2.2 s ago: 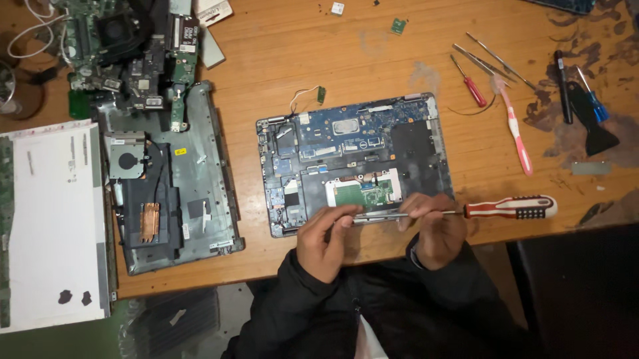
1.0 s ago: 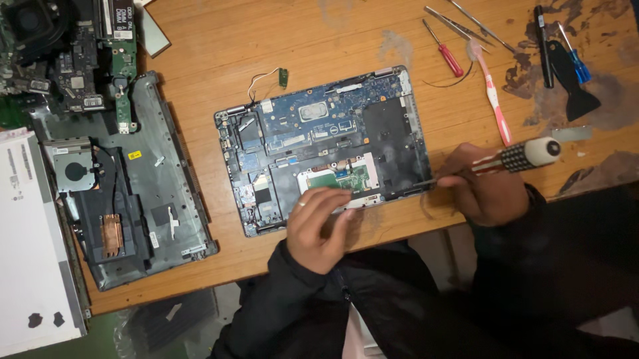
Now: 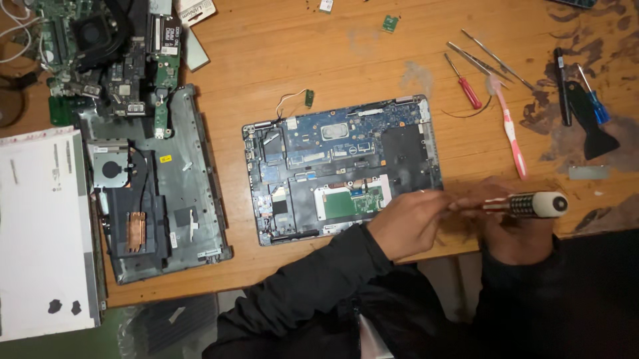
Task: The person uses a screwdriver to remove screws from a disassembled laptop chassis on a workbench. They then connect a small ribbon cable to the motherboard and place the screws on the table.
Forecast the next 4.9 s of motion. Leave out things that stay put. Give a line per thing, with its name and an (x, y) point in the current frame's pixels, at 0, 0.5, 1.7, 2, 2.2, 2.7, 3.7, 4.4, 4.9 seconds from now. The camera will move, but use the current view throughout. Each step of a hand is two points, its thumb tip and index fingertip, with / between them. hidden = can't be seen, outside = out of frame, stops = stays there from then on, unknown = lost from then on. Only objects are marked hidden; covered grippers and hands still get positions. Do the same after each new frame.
long screwdriver with stars-and-stripes handle: (489, 205) (489, 225) (552, 220) (481, 227) (476, 228) (469, 226) (464, 225) (469, 255) (454, 254)
left hand: (433, 218)/(451, 203) (433, 224)/(459, 208) (277, 247)/(279, 244) (274, 247)/(271, 236) (305, 248)/(299, 226) (304, 254)/(300, 236) (152, 265)/(138, 259) (166, 238)/(161, 235) (168, 261)/(162, 258)
right hand: (478, 211)/(481, 200) (478, 227)/(471, 220) (490, 212)/(490, 203) (464, 204)/(461, 196) (455, 202)/(453, 197) (440, 203)/(440, 201) (435, 198)/(436, 201) (449, 229)/(442, 226) (432, 228)/(428, 228)

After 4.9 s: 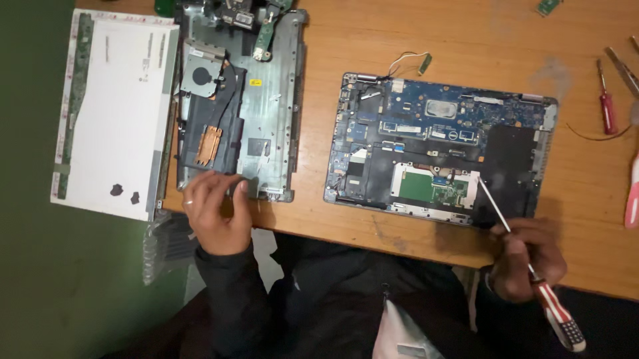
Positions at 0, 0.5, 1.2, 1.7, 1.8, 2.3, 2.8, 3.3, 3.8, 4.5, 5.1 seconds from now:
long screwdriver with stars-and-stripes handle: (532, 274) (524, 274) (598, 275) (595, 197) (573, 191) stops
small green circuit board with white cable: (424, 64) (424, 64) (424, 64) (424, 64) (424, 64) (406, 44) (398, 33) (403, 47) (392, 89) (376, 89) (353, 104)
left hand: (243, 185)/(238, 180) (248, 182)/(243, 177) (285, 185)/(283, 178) (382, 108)/(374, 91) (397, 94)/(389, 66) (379, 80)/(379, 73) (376, 75)/(373, 72) (379, 79)/(374, 75) (381, 79)/(377, 75) (375, 82)/(369, 78) (364, 87)/(363, 80)
right hand: (517, 240)/(511, 239) (504, 241)/(505, 235) (576, 227)/(583, 220) (610, 181)/(597, 162) (619, 174)/(607, 158) outside (423, 119)/(426, 108) (395, 82)/(395, 74) (402, 88)/(399, 82) (393, 88)/(393, 89) (383, 98)/(383, 92)

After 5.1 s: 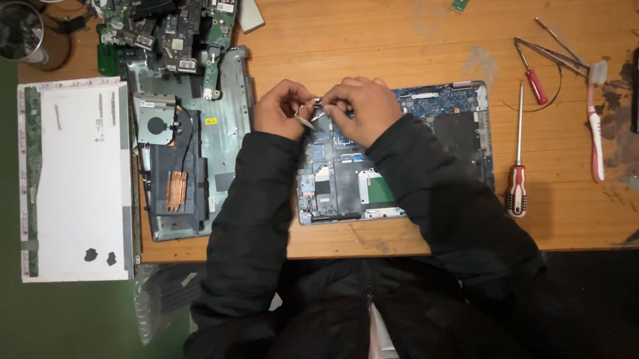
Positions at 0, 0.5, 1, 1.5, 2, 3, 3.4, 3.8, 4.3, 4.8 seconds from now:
small green circuit board with white cable: (306, 122) (307, 123) (302, 119) (302, 118) (297, 123) (301, 130) (303, 131) (308, 137) (305, 140) (291, 128)
left hand: (311, 104)/(307, 98) (308, 105)/(304, 96) (308, 105)/(304, 95) (306, 103)/(303, 95) (303, 108)/(297, 97) (305, 123)/(303, 115) (307, 125)/(305, 118) (306, 136)/(306, 119) (305, 143)/(307, 124) (298, 128)/(297, 125)
right hand: (328, 112)/(327, 107) (325, 105)/(328, 103) (325, 105)/(329, 101) (324, 104)/(330, 100) (322, 104)/(329, 100) (321, 103)/(328, 104) (314, 104)/(328, 107) (311, 102)/(330, 103) (307, 106)/(330, 103) (303, 112)/(330, 105)

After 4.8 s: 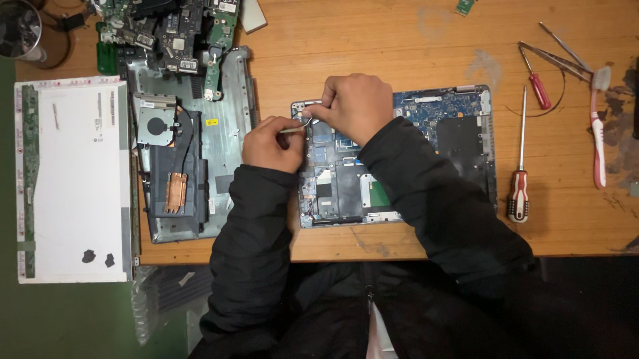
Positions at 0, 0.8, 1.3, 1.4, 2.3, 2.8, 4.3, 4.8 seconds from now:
small green circuit board with white cable: (293, 130) (294, 116) (290, 111) (290, 110) (297, 117) (290, 111) (288, 114) (297, 113)
left hand: (300, 131)/(298, 127) (307, 123)/(300, 126) (306, 123)/(301, 123) (305, 124)/(301, 123) (304, 122)/(302, 120) (305, 119)/(301, 118) (306, 117)/(303, 116) (304, 117)/(306, 113)

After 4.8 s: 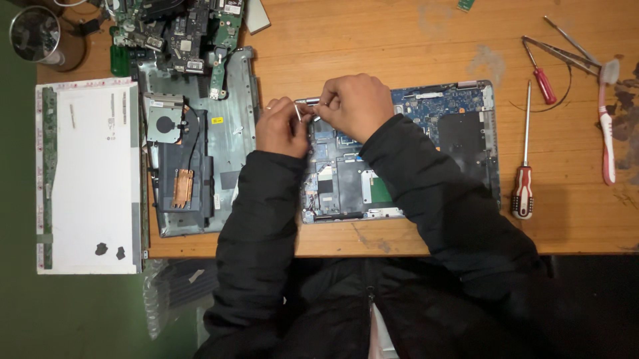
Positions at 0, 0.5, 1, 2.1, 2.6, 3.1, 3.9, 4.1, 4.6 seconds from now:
small green circuit board with white cable: (298, 113) (302, 122) (299, 111) (295, 119) (313, 129) (308, 135) (303, 145) (308, 146) (316, 148)
left hand: (304, 116)/(306, 112) (299, 121)/(307, 114) (307, 120)/(307, 117) (308, 122)/(305, 119) (310, 131)/(311, 123) (306, 136)/(309, 126) (297, 145)/(304, 134) (299, 144)/(304, 135) (302, 149)/(303, 137)
right hand: (316, 108)/(326, 105) (320, 106)/(326, 105) (319, 104)/(328, 102) (314, 111)/(328, 106) (313, 112)/(328, 105) (312, 114)/(329, 105) (312, 120)/(329, 109) (311, 123)/(328, 107) (310, 130)/(326, 105)

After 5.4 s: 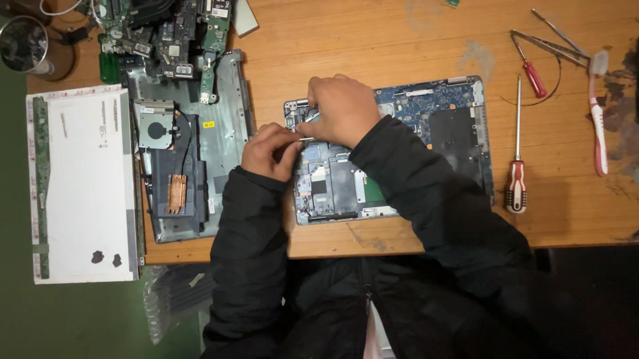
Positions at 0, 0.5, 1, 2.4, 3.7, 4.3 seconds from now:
small green circuit board with white cable: (308, 140) (311, 148) stops
left hand: (299, 145)/(299, 137) (295, 148)/(298, 138) (319, 165)/(304, 141) (308, 161)/(295, 153) (304, 160)/(298, 152) (303, 157)/(298, 152)
right hand: (303, 129)/(318, 104) (301, 124)/(320, 104) (300, 122)/(322, 107) (319, 151)/(313, 112) stops

